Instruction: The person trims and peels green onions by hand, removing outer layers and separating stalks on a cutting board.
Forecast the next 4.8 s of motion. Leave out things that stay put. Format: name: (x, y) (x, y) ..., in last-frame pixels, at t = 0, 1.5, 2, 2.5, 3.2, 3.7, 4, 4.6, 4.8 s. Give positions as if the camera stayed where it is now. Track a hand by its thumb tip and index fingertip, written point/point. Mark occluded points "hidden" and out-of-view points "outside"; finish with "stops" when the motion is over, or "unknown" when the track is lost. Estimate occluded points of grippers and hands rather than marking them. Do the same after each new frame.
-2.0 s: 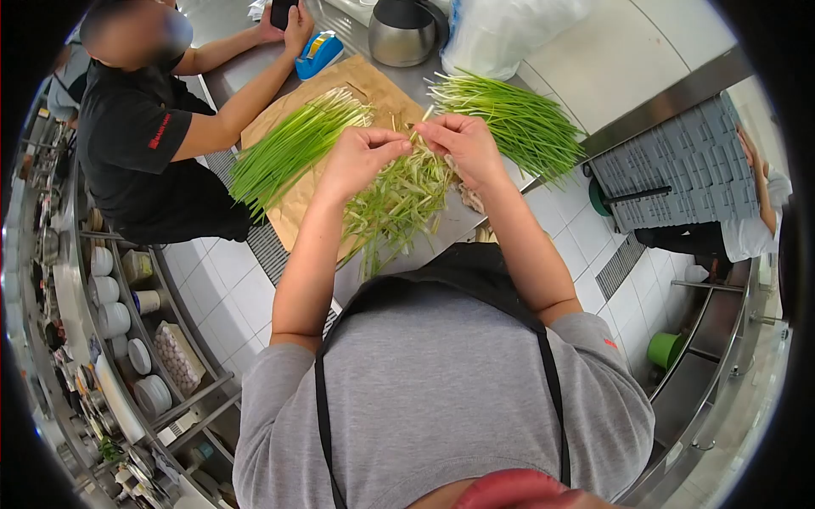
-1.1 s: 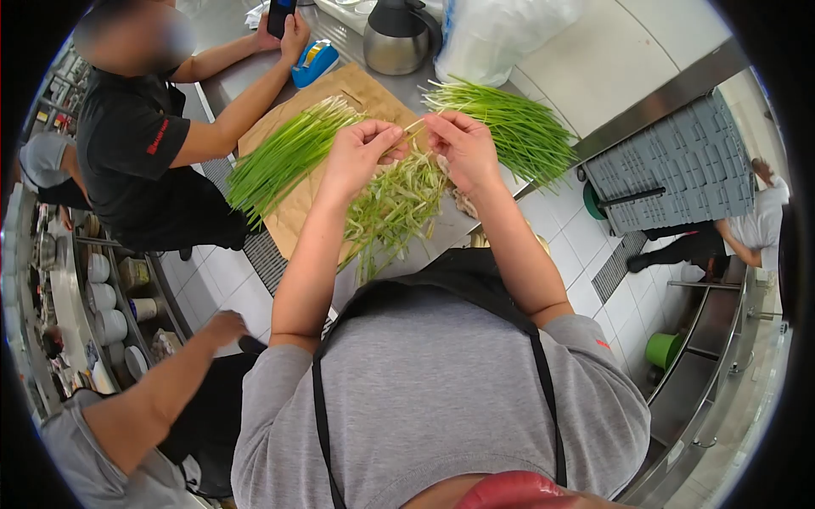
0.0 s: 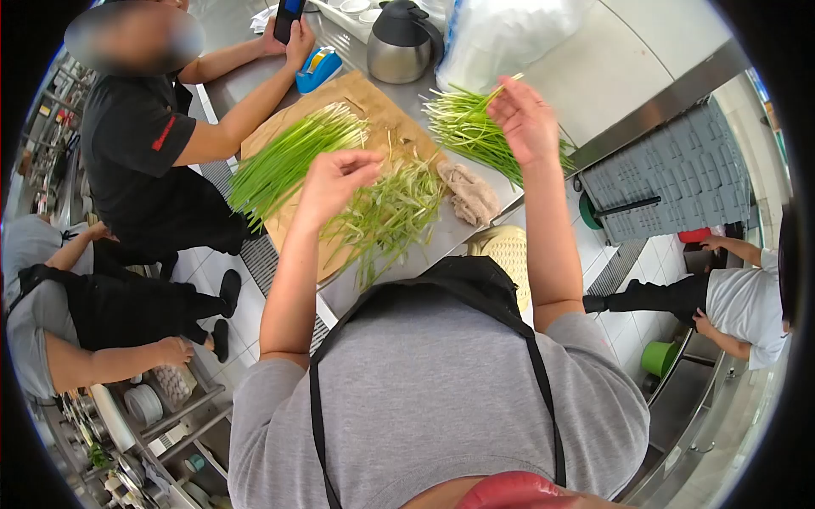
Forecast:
thin green onion: hidden (398, 165) (436, 158) (494, 107) hidden hidden hidden hidden hidden
thin green onion: hidden hidden hidden hidden hidden (376, 171) (376, 163) (404, 148) (485, 97)
left hand: (375, 164)/(377, 159) (400, 172)/(380, 153) (396, 177)/(375, 160) (390, 193)/(374, 179) (362, 188)/(356, 185) (376, 177)/(372, 175) (379, 167)/(374, 165) (395, 164)/(396, 166) (385, 175)/(387, 175)
right hand: (512, 84)/(502, 80) (408, 157)/(404, 155) (438, 134)/(435, 138) (494, 101)/(488, 102) (391, 168)/(382, 165) (389, 174)/(383, 171) (386, 165)/(384, 159) (415, 136)/(408, 138) (486, 97)/(481, 92)

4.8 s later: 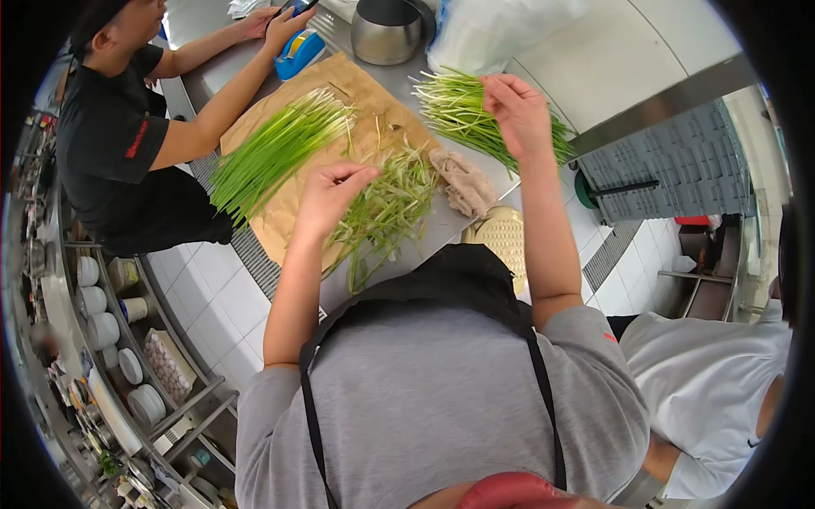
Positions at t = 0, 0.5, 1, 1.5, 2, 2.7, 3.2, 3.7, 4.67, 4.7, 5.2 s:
left hand: (373, 172)/(375, 171) (353, 138)/(361, 137) (372, 186)/(369, 172) (355, 197)/(349, 159) (459, 187)/(461, 160) (361, 204)/(361, 197) (347, 186)/(343, 179) (329, 195)/(325, 188) (357, 147)/(350, 134) (359, 148)/(351, 134) (313, 157)/(313, 147)
right hand: (485, 84)/(480, 78) (380, 175)/(378, 173) (397, 188)/(395, 180) (431, 181)/(431, 173) (462, 186)/(460, 169) (449, 152)/(446, 135) (494, 116)/(498, 114) (505, 101)/(508, 103) (448, 110)/(380, 114) (445, 112)/(380, 116) (394, 179)/(391, 161)

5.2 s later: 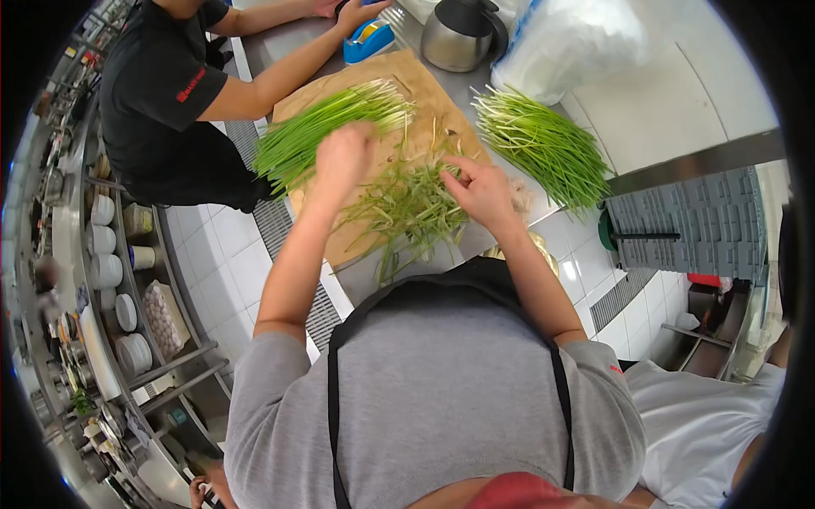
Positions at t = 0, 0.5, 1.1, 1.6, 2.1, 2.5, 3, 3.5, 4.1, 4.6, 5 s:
green onion stalk: hidden hidden (432, 147) (397, 173) (419, 152) (420, 162) (429, 161) (408, 152) (417, 114) (222, 89) (345, 115)
left hand: (372, 143)/(373, 133) (352, 109)/(348, 105) (425, 159)/(424, 154) (393, 176)/(391, 179) (413, 159)/(416, 152) (413, 166)/(414, 161) (424, 165)/(427, 166) (402, 154)/(406, 152) (414, 105)/(417, 103) (197, 78)/(211, 66) (361, 122)/(356, 120)
right hand: (447, 181)/(447, 163) (441, 172)/(441, 162) (442, 142)/(438, 141) (511, 113)/(506, 117) (435, 150)/(436, 147) (476, 121)/(471, 117) (445, 150)/(445, 147) (457, 153)/(458, 152) (415, 136)/(409, 142) (452, 189)/(452, 184) (435, 198)/(440, 196)

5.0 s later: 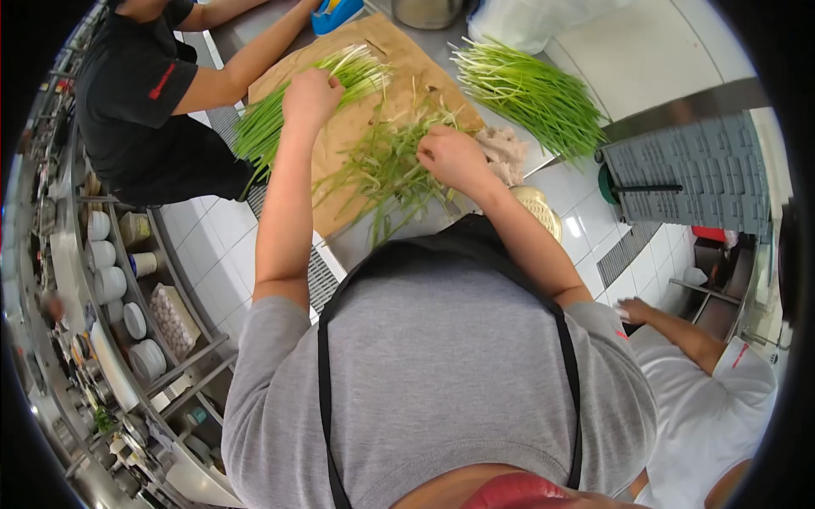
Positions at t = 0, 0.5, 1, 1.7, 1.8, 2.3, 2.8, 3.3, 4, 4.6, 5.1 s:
green onion stalk: (318, 84) (316, 94) (329, 114) (316, 124) (294, 116) (314, 156) (343, 167) (357, 164) (391, 153) (570, 97) (559, 61)
left hand: (336, 87)/(330, 87) (346, 108)/(338, 99) (355, 110)/(350, 108) (350, 123)/(336, 119) (323, 115)/(312, 114) (345, 145)/(334, 145) (375, 166)/(364, 160) (385, 155)/(372, 154) (406, 151)/(412, 166) (495, 151)/(476, 165) (390, 137)/(383, 155)
right hand: (420, 155)/(426, 152) (416, 153)/(419, 140) (419, 142)/(428, 144) (427, 138)/(440, 141) (442, 134)/(447, 132) (401, 136)/(395, 131) (431, 122)/(429, 116) (491, 155)/(496, 152) (413, 140)/(403, 144) (618, 72)/(597, 57) (519, 48)/(516, 42)

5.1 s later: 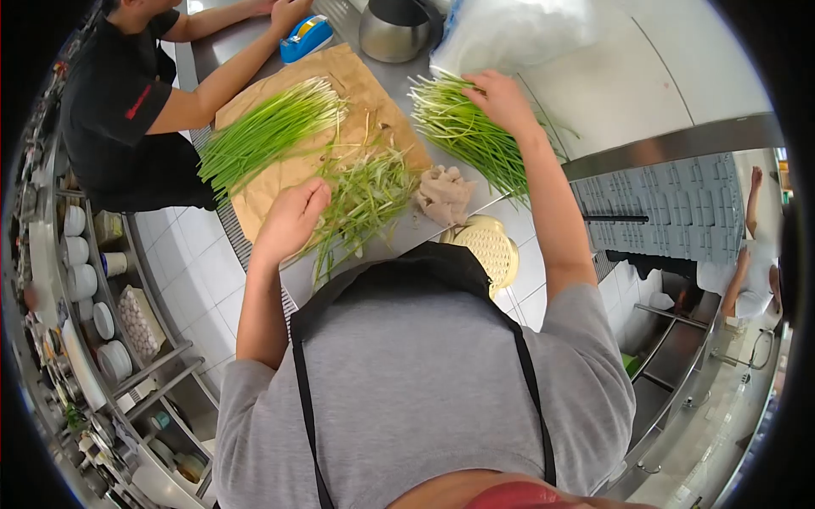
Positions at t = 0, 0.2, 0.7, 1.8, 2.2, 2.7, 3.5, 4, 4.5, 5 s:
bunch of green onions: (269, 130) (269, 130) (269, 130) (264, 130) (264, 169) (250, 173) stops
green onion stalk: (512, 103) (480, 110) hidden hidden hidden hidden hidden hidden hidden hidden
green onion stalk: hidden hidden hidden hidden hidden hidden (320, 191) (305, 179) (328, 181) (225, 147)
left hand: (325, 188)/(321, 202) (298, 199)/(297, 210) (296, 192)/(293, 200) (278, 109)/(271, 102) (275, 144)/(271, 130) (282, 138)/(277, 138) (320, 193)/(321, 188) (300, 175)/(305, 170) (325, 187)/(328, 179) (238, 143)/(235, 143)
right hand: (471, 90)/(470, 83) (453, 96)/(454, 92) (428, 131)/(432, 134) (353, 196)/(360, 194) (356, 192)/(364, 190) (347, 177)/(350, 169) (363, 153)/(356, 149) (367, 190)/(363, 178) (344, 149)/(347, 144) (367, 182)/(367, 178)

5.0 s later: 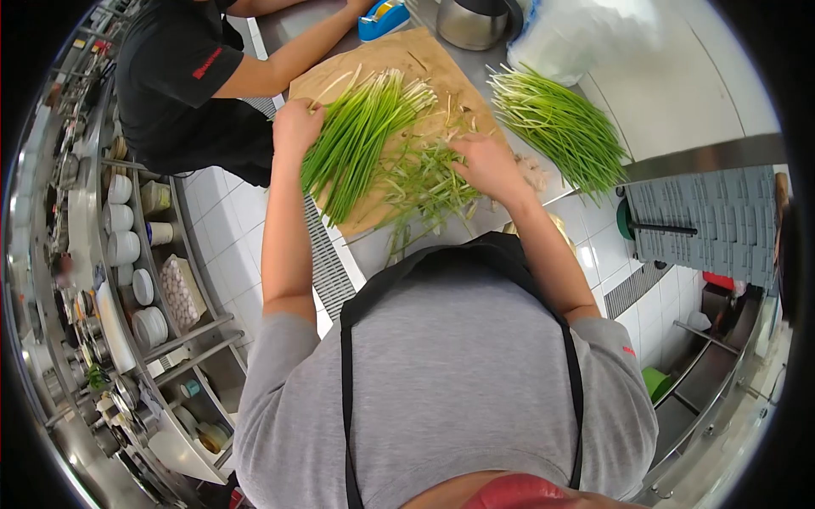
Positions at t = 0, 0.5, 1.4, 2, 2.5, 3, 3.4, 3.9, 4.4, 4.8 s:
green onion stalk: (304, 113) (311, 92) (405, 128) (403, 128) (407, 127) (411, 132) (410, 139) (388, 146) (436, 119) (420, 125)
green onion stalk: hidden hidden (443, 134) (439, 131) (441, 131) (446, 137) (445, 144) (417, 154) (445, 122) (431, 128)
left hand: (320, 110)/(315, 110) (331, 91)/(326, 95) (435, 131)/(438, 133) (437, 135)/(435, 133) (440, 135)/(436, 136) (445, 143)/(443, 141) (443, 148)/(439, 151) (415, 157)/(413, 161) (443, 123)/(453, 130) (432, 125)/(438, 131)
right hand: (456, 159)/(455, 156) (453, 148)/(459, 149) (459, 115)/(448, 114) (454, 125)/(448, 125) (457, 131)/(455, 132) (457, 137)/(457, 136) (474, 128)/(477, 125) (517, 91)/(511, 94) (513, 83)/(505, 82) (523, 96)/(529, 87)

